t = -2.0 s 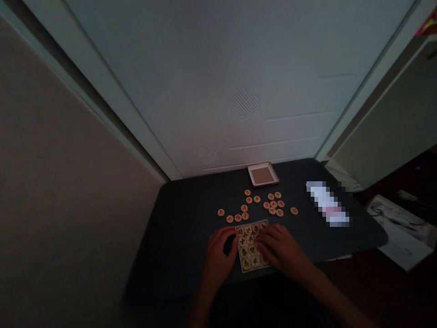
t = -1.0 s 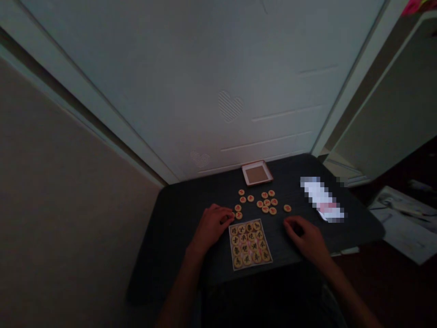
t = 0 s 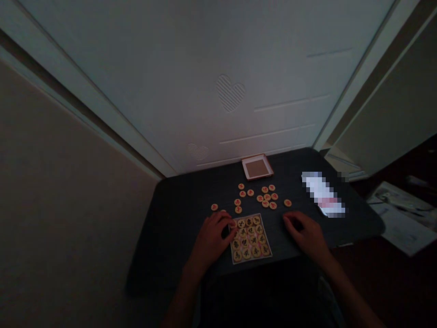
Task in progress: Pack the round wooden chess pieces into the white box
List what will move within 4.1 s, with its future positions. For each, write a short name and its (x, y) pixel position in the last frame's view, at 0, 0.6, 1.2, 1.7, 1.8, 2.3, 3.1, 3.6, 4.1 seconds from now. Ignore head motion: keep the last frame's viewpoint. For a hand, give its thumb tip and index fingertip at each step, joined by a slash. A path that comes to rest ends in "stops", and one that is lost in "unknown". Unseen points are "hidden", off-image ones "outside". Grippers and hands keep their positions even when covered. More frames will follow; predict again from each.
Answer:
round wooden chess piece: (241, 186) (241, 186) (241, 186) (241, 186) (240, 187) (240, 189) (235, 196) (241, 223) (241, 223)
left hand: (234, 230)/(235, 227) (220, 228)/(222, 225) stops
right hand: (286, 221)/(284, 219) (283, 220)/(281, 217) (268, 215)/(265, 211) (242, 187)/(242, 186) (239, 186)/(241, 185) (237, 187)/(238, 184) (237, 201)/(233, 197) (245, 232)/(238, 230) (267, 225)/(261, 221)

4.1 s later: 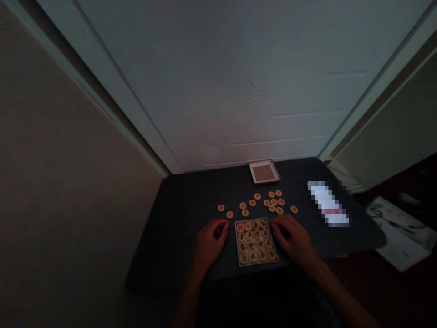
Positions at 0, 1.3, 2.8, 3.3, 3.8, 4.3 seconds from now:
round wooden chess piece: (245, 212) (245, 212) (241, 236) stops
round wooden chess piece: (294, 210) (294, 210) (294, 210) (295, 208) (275, 230) (248, 248)
left hand: (227, 226)/(229, 224) (256, 197)/(259, 196) (244, 242)/(242, 240) (242, 235)/(240, 236) (238, 230)/(238, 232) (238, 231)/(239, 231)
right hand: (276, 229)/(270, 225) (291, 222)/(285, 219) (290, 223)/(284, 220) (297, 213)/(298, 208) (278, 235)/(277, 230) (251, 257)/(247, 254)

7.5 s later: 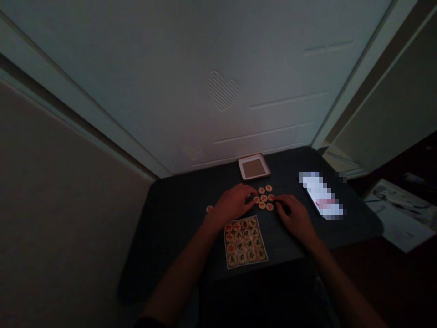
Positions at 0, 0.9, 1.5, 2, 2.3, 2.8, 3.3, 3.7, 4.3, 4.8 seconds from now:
round wooden chess piece: (256, 200) (249, 215) (245, 224) stops
round wooden chess piece: (209, 210) (209, 210) (209, 210) (210, 208) (209, 209) (208, 212) (232, 239) (243, 256) stops
left hand: (254, 202)/(258, 197) (249, 220)/(253, 212) (245, 231)/(249, 224) (217, 208)/(218, 205) (209, 215)/(212, 207) (209, 217)/(210, 208) (232, 247)/(236, 236) (243, 266)/(244, 259) (230, 234)/(232, 232) (220, 221)/(220, 218)

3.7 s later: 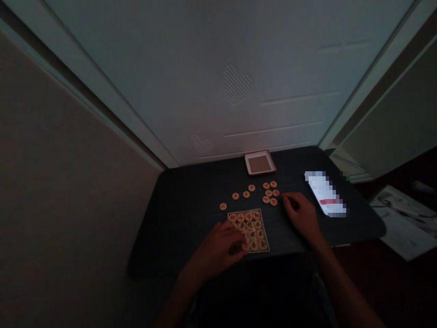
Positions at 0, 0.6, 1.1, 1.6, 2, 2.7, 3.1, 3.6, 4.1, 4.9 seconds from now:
round wooden chess piece: (223, 206) (223, 206) (223, 207) (234, 244) (235, 248) stops
left hand: (245, 253)/(247, 247) (234, 223)/(236, 221) (224, 211)/(225, 209) (236, 254)/(236, 248) (236, 256)/(238, 252) (233, 247)/(235, 240) (228, 234)/(230, 232) (233, 246)/(237, 242) (232, 244)/(235, 239) (229, 192)/(231, 191)
right hand: (285, 199)/(282, 197) (285, 199)/(282, 197) (285, 199)/(282, 197) (285, 199)/(282, 197) (285, 199)/(283, 197) (251, 259)/(244, 249) (273, 215)/(269, 208) (257, 241)/(249, 236) (264, 230)/(259, 227) (276, 188)/(271, 185)

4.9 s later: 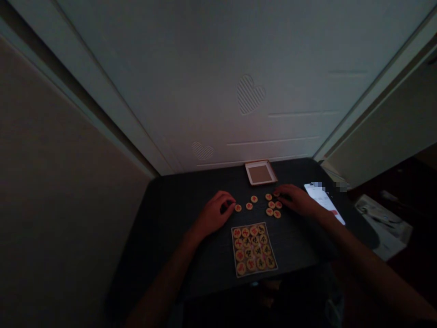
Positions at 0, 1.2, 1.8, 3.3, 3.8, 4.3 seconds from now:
round wooden chess piece: (277, 193) (269, 215) (265, 230) (247, 242) stops
left hand: (234, 205)/(236, 203) (241, 212)/(240, 205) (241, 212)/(240, 204) (239, 212)/(241, 202) (236, 211)/(240, 202) (236, 209)/(239, 204)
right hand: (279, 199)/(274, 196) (269, 221)/(265, 213) (261, 234)/(259, 231) (252, 246)/(247, 245) (251, 209)/(246, 208) (254, 207)/(249, 203)

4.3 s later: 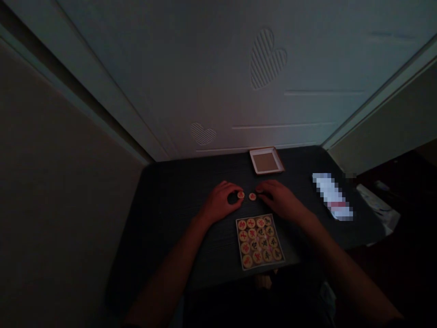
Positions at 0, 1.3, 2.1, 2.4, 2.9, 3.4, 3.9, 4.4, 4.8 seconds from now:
round wooden chess piece: (259, 190) (267, 243) stops
round wooden chess piece: (240, 195) (242, 195) (273, 256) stops
round wooden chess piece: (253, 196) (253, 196) (253, 196) (253, 196) (253, 196) (253, 194) (246, 194) (254, 241) (256, 244)
left hand: (241, 199)/(244, 193) (243, 201)/(244, 193) (271, 261)/(271, 252) (272, 262)/(271, 258) (261, 249)/(262, 245) (260, 197)/(260, 191) (249, 194)/(250, 188) (258, 252)/(260, 242) (260, 256)/(262, 248)
right hand: (260, 197)/(254, 193) (280, 255)/(271, 246) (293, 245)/(286, 239) (292, 247)/(286, 242) (280, 261)/(274, 255) (280, 268)/(272, 258) (273, 262)/(266, 246) (273, 264)/(267, 247) (273, 263)/(266, 251)

